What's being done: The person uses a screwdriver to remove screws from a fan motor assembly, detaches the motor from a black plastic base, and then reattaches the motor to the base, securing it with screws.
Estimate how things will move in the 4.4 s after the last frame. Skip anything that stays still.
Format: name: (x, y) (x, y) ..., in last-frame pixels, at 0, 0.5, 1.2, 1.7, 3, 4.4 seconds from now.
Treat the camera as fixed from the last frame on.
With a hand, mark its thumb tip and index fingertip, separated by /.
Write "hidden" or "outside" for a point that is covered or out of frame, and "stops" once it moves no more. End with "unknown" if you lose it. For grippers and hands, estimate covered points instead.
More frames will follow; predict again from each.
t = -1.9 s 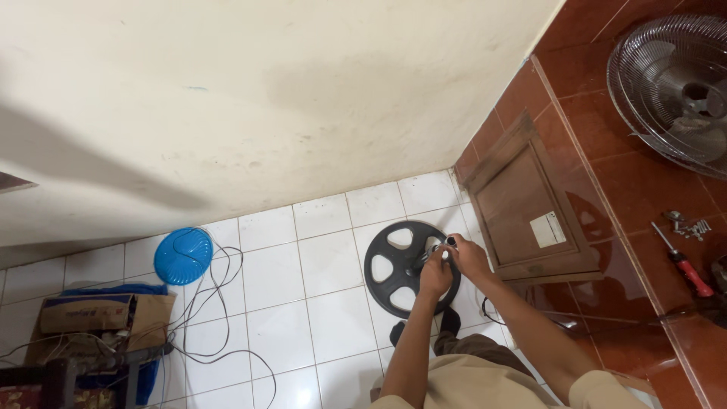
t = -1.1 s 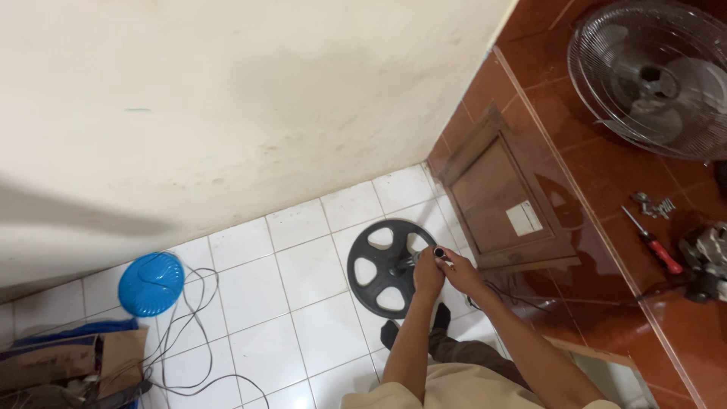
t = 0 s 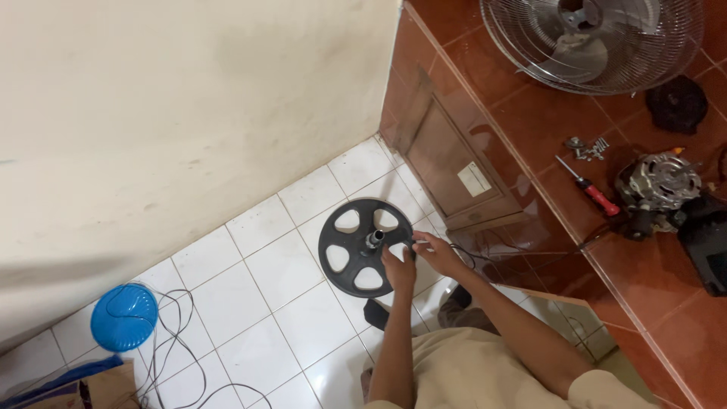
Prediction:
fan motor assembly with black plastic housing: (668, 187) (668, 187) (668, 187) (668, 187) (652, 195) (667, 220)
left hand: (407, 247)/(384, 242) (490, 235)/(484, 224) (559, 231)/(553, 224) (591, 243)/(583, 236) (642, 191)/(613, 173) (644, 206)/(624, 197)
right hand: (416, 248)/(415, 234) (495, 227)/(487, 219) (567, 227)/(558, 217) (603, 243)/(596, 234) (653, 214)/(671, 210) (678, 232)/(702, 224)

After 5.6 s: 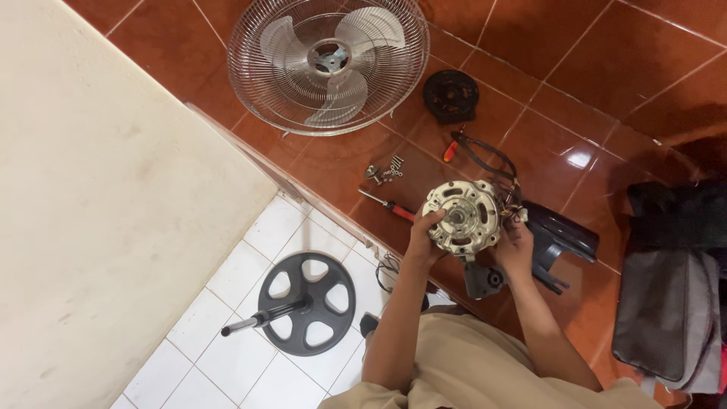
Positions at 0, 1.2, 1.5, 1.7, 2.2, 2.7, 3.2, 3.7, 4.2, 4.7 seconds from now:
fan motor assembly with black plastic housing: (469, 222) (437, 231) (430, 239) (411, 250) (344, 304) (318, 332) (305, 345) (294, 347) (297, 326) (312, 281)
left hand: (441, 211)/(450, 194) (402, 230)/(417, 213) (393, 242)/(406, 220) (374, 252)/(385, 232) (309, 304)/(319, 281) (289, 331)/(296, 312) (277, 356)/(286, 333) (260, 368)/(258, 338) (280, 329)/(275, 318) (294, 297)/(287, 293)
right hand: (493, 223)/(492, 216) (496, 274)/(500, 215) (495, 279)/(504, 227) (488, 295)/(495, 241) (427, 343)/(425, 285) (373, 357)/(376, 315) (357, 353)/(363, 312) (341, 342)/(342, 306) (367, 332)/(343, 317) (369, 296)/(360, 277)

